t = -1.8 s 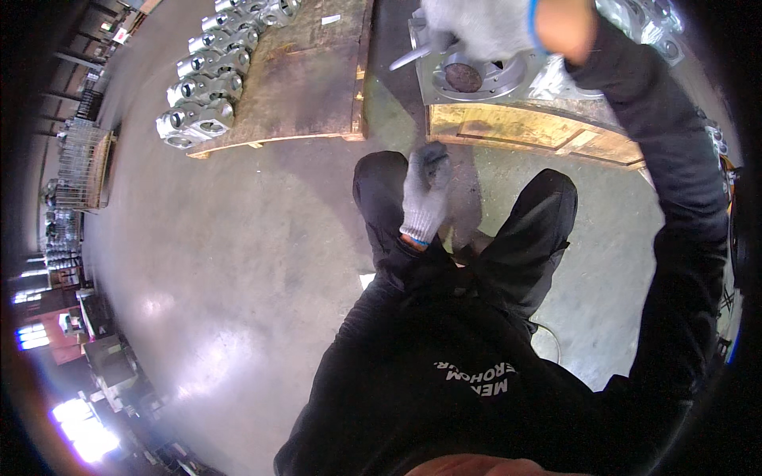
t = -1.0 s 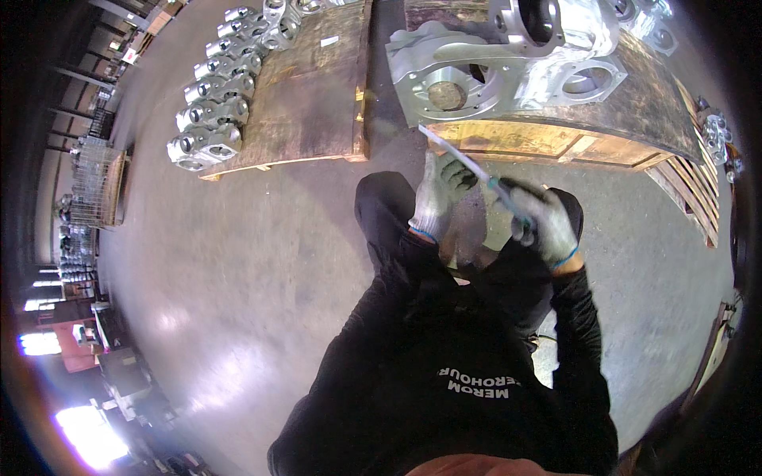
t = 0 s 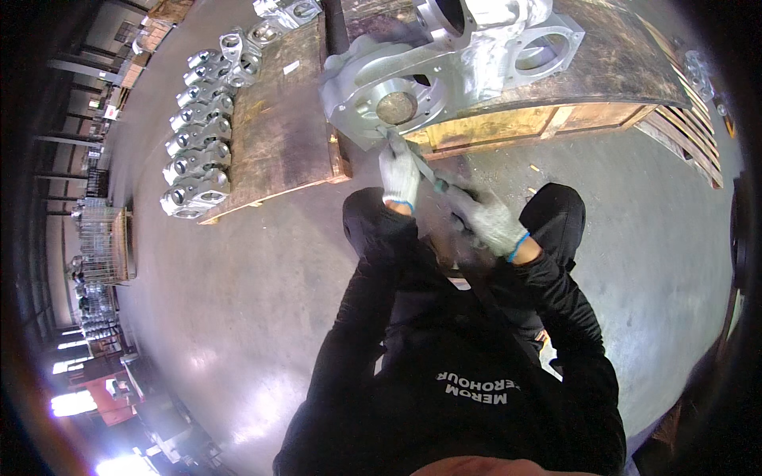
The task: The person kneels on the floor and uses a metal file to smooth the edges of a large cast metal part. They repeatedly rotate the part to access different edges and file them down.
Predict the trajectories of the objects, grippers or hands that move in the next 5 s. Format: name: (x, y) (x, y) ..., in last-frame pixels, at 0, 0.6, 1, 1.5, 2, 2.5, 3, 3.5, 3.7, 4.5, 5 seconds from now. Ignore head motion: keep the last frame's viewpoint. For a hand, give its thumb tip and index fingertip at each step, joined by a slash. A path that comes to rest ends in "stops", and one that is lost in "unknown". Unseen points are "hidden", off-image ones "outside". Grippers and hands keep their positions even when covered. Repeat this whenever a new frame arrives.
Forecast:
metal hand file with teal and black handle: (431, 175) (454, 163) (463, 166) (466, 149) (470, 141) (457, 121) (453, 114) (461, 108) (447, 105) (452, 107) (464, 114)
left hand: (393, 131)/(410, 146) (427, 117)/(454, 141) (441, 117)/(458, 140) (445, 106)/(457, 122) (446, 98)/(467, 109) (415, 101)/(444, 108) (411, 99)/(438, 109) (417, 97)/(445, 112) (405, 98)/(441, 111) (415, 101)/(451, 109) (423, 101)/(454, 115)
right hand: (451, 191)/(441, 187) (466, 210)/(468, 180) (473, 202)/(471, 166) (472, 195)/(474, 159) (476, 181)/(478, 141) (477, 140)/(473, 119) (476, 126)/(469, 110) (484, 117)/(474, 101) (474, 113)/(464, 97) (486, 111)/(466, 99) (492, 123)/(471, 109)

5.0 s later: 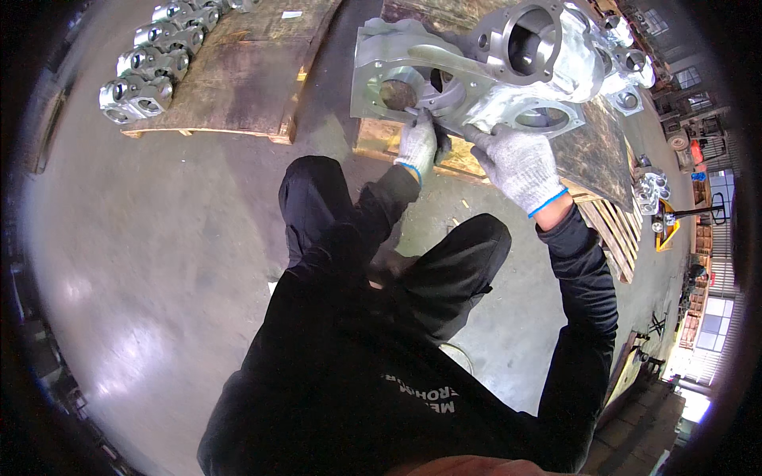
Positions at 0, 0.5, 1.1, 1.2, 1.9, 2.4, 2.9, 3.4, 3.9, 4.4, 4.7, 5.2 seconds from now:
metal hand file with teal and black handle: (457, 131) (464, 119) (454, 115) (454, 114) (444, 116) (456, 123) (460, 131) (441, 167) (413, 198) (387, 169) (393, 139) (398, 106)
large silver cast metal housing: (482, 71) (482, 71) (482, 71) (482, 71) (482, 71) (482, 71) (482, 71) (482, 71) (491, 90) (485, 58) stops
left hand: (421, 103)/(441, 127) (434, 104)/(450, 114) (427, 99)/(446, 111) (421, 98)/(440, 114) (407, 96)/(430, 117) (419, 101)/(442, 117) (423, 105)/(439, 128) (429, 102)/(411, 126) (525, 19)/(510, 9) outside outside outside
right hand: (484, 150)/(472, 130) (501, 134)/(480, 117) (494, 130)/(477, 116) (490, 133)/(476, 117) (481, 131)/(477, 117) (486, 139)/(469, 121) (490, 155)/(473, 131) (448, 199)/(456, 181) (417, 225)/(418, 219) (391, 203)/(397, 194) (389, 166)/(394, 166) (391, 118)/(379, 130)

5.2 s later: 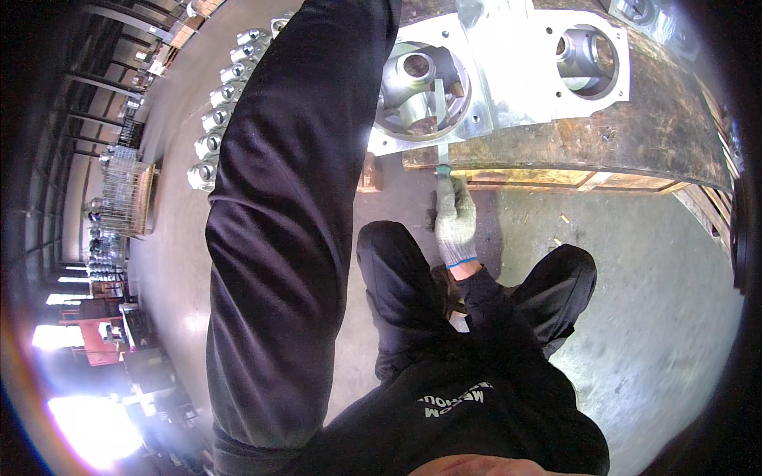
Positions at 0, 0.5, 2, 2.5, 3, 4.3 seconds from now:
metal hand file with teal and black handle: (443, 152) (429, 125) (442, 165) (680, 150) (657, 138) (566, 179)
large silver cast metal housing: (502, 64) (502, 65) (499, 55) (492, 50) (473, 50) (477, 74)
right hand: (438, 170)/(432, 183) (440, 160)/(433, 174) (456, 192)/(456, 212) (645, 152)/(642, 156) (615, 139)/(620, 141) (515, 184)/(541, 183)

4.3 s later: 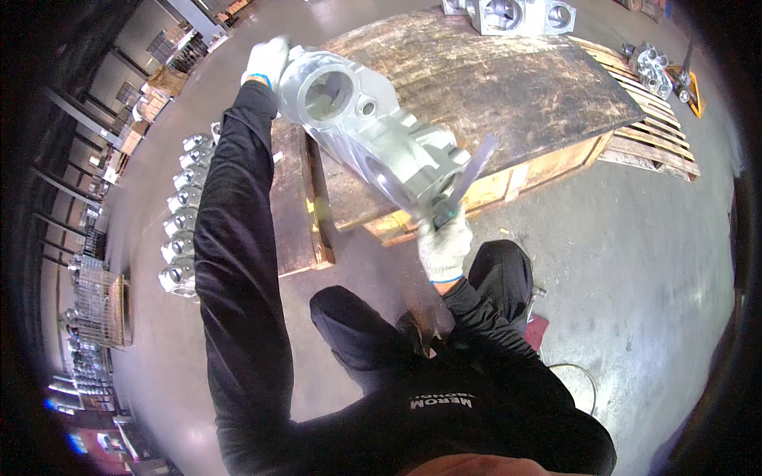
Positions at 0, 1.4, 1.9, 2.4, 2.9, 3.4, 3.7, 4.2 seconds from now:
metal hand file with teal and black handle: (461, 188) (455, 165) (460, 213) (433, 192) (448, 202) (455, 210) (458, 218) (444, 189)
large silver cast metal housing: (371, 137) (350, 176) (344, 189) (335, 193) (334, 191) (328, 192) (325, 196) (318, 199)
left hand: (285, 52)/(285, 41) (252, 241)/(263, 227) (269, 257)/(278, 244) (267, 258)/(276, 246) (265, 257)/(276, 244) (263, 258)/(273, 245) stops
right hand: (418, 208)/(444, 201) (473, 224)/(472, 193) (469, 241)/(468, 206) (456, 254)/(454, 218) (463, 251)/(461, 215) (467, 238)/(464, 207) (469, 238)/(462, 217) (463, 238)/(457, 211)

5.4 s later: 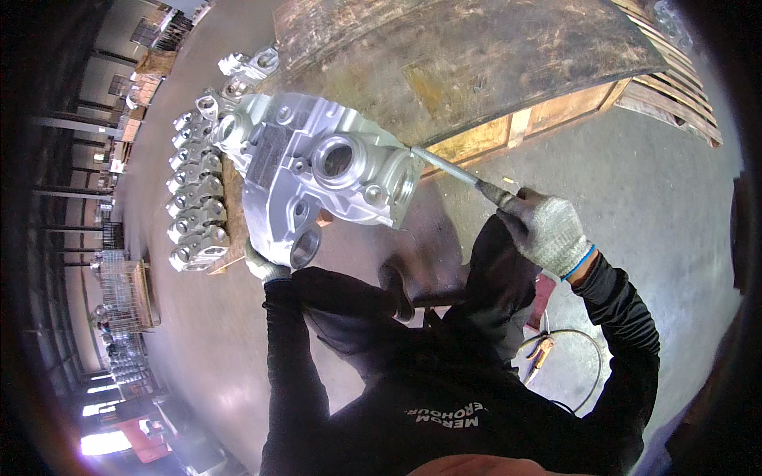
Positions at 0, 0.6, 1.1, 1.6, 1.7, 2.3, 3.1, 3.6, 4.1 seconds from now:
metal hand file with teal and black handle: (467, 178) (445, 167) (430, 168) (428, 170) (435, 206) (441, 187) (419, 115) (256, 97) (215, 117)
large silver cast metal housing: (302, 164) (300, 164) (305, 158) (308, 156) (308, 154) (318, 148) (325, 145) (312, 152) (305, 155)
left hand: (245, 238)/(255, 222) (245, 238)/(254, 221) (247, 234)/(256, 220) (249, 232)/(259, 217) (250, 231)/(260, 216) (259, 226)/(266, 213) (263, 225)/(273, 219) (274, 233)/(293, 242) (291, 229)/(307, 244)
right hand: (505, 215)/(493, 196) (486, 204)/(465, 175) (448, 206)/(441, 178) (430, 213)/(431, 190) (430, 226)/(434, 207) (444, 222)/(446, 194) (444, 173)/(440, 113) (277, 96)/(269, 80) (206, 115)/(214, 102)

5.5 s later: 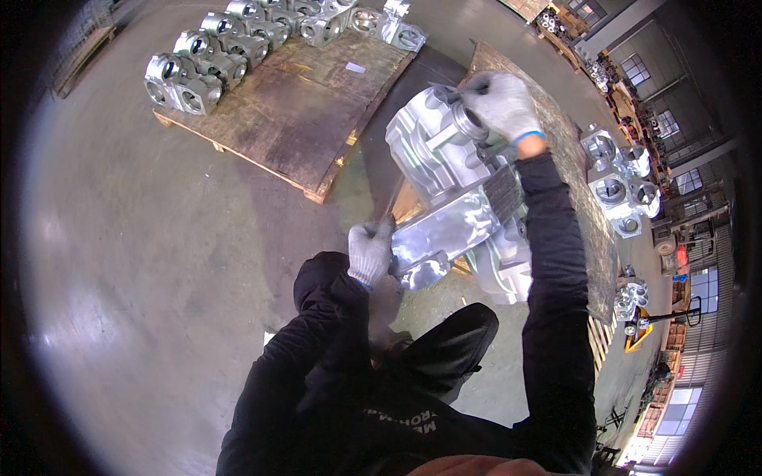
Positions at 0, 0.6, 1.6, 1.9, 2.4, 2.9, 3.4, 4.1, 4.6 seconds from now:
metal hand file with teal and black handle: (461, 95) (466, 92) (436, 89) (423, 96) (404, 110) (395, 115) (382, 128) (478, 76) (488, 95)
left hand: (389, 213)/(391, 242) (392, 213)/(392, 241) (396, 213)/(397, 238) (395, 210)/(396, 240) (396, 211)/(396, 240) (397, 211)/(399, 239) (397, 211)/(397, 240) (384, 216)/(385, 241) (374, 212)/(373, 241)
right hand: (467, 89)/(469, 88) (468, 98)/(466, 96) (444, 95)/(445, 92) (438, 102)/(436, 97) (427, 118)/(426, 118) (407, 121)/(410, 115) (393, 127)/(394, 122) (491, 74)/(490, 72) (496, 84)/(501, 85)

